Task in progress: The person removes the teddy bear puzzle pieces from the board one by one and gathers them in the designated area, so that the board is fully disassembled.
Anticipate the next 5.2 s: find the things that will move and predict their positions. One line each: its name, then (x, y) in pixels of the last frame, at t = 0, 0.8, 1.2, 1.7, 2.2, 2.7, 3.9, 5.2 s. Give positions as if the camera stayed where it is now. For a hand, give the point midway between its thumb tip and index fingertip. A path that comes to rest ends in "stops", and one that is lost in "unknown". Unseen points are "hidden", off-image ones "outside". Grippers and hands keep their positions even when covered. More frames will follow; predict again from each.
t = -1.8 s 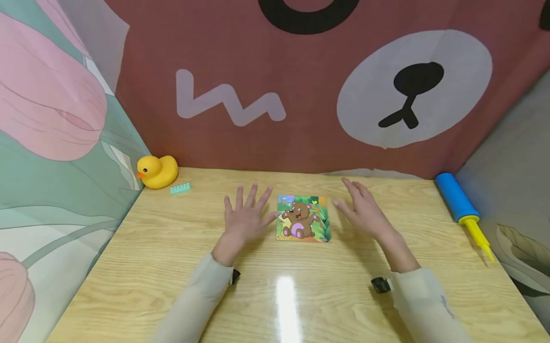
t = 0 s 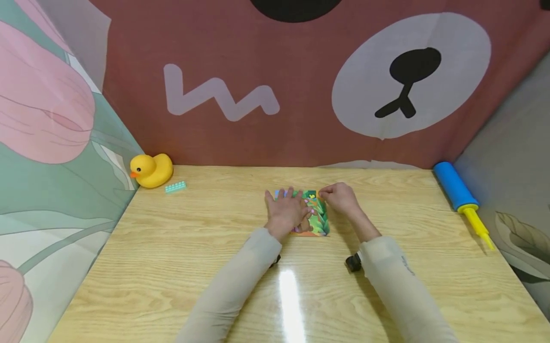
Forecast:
green and orange corner puzzle piece with yellow butterfly: (315, 196) (313, 195) (313, 195) (312, 196) (325, 197) (347, 198) (393, 206) (391, 206)
right hand: (322, 193) (322, 193) (321, 193) (321, 193) (333, 191) (355, 192) (403, 201) (406, 191)

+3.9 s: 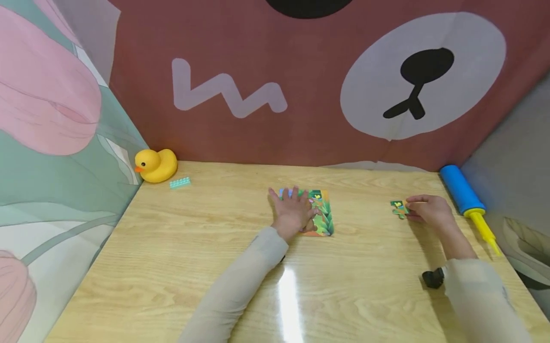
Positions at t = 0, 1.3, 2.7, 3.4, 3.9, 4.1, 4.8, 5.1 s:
puzzle piece with brown bear head and green leaves: hidden hidden (305, 196) (305, 196) (304, 195) (304, 195) (312, 192) (329, 193)
right hand: (409, 203) (412, 193) (321, 196) (320, 196) (316, 193) (316, 193) (326, 191) (343, 191)

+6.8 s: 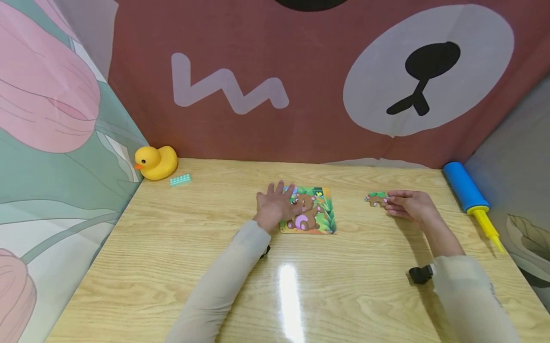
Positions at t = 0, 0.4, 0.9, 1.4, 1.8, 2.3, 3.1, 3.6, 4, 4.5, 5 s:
right hand: (391, 195) (393, 194) (397, 193) (379, 188) (344, 185) (311, 192) (300, 199) (302, 193) stops

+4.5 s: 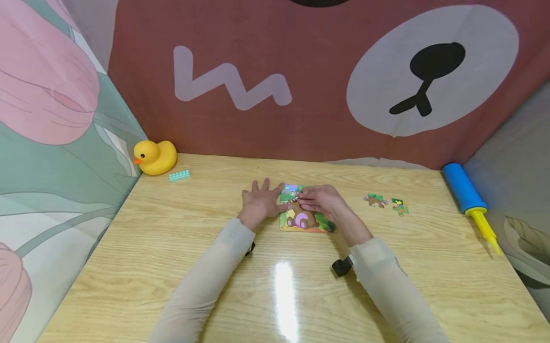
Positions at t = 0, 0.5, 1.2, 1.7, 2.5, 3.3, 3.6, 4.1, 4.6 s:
blue sky and green corner puzzle piece: (290, 192) (290, 193) (289, 193) (290, 192) (322, 187) (362, 188) (363, 191) (358, 194) (353, 196)
right hand: (303, 194) (303, 193) (301, 193) (301, 190) (331, 183) (372, 185) (372, 187) (367, 189) (364, 190)

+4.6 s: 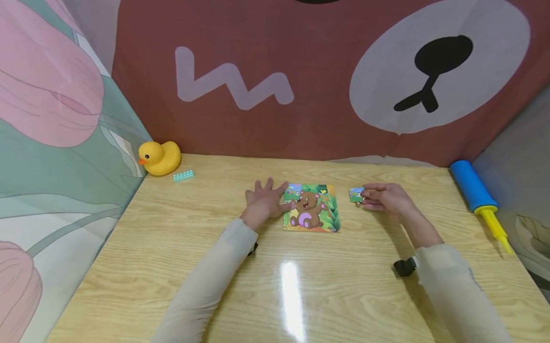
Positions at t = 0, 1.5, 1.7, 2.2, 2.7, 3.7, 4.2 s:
left hand: (293, 194) (308, 191) (321, 198) (323, 207) (325, 210) unknown
right hand: (368, 189) (348, 188) (341, 188) (336, 190) (335, 192) (334, 192) (335, 197)

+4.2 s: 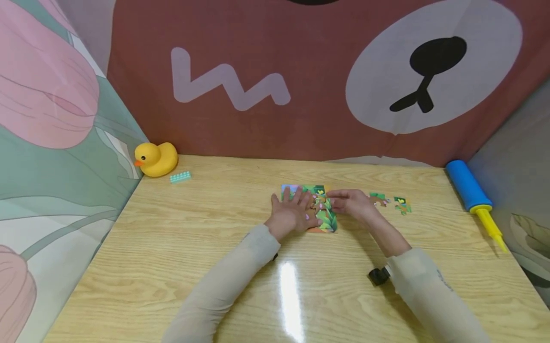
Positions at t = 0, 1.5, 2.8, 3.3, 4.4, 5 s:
puzzle piece with bear paw and green leaves: (321, 204) (358, 203) (399, 223) (402, 223) stops
right hand: (332, 197) (366, 195) (408, 216) (411, 216) (414, 205) (358, 196)

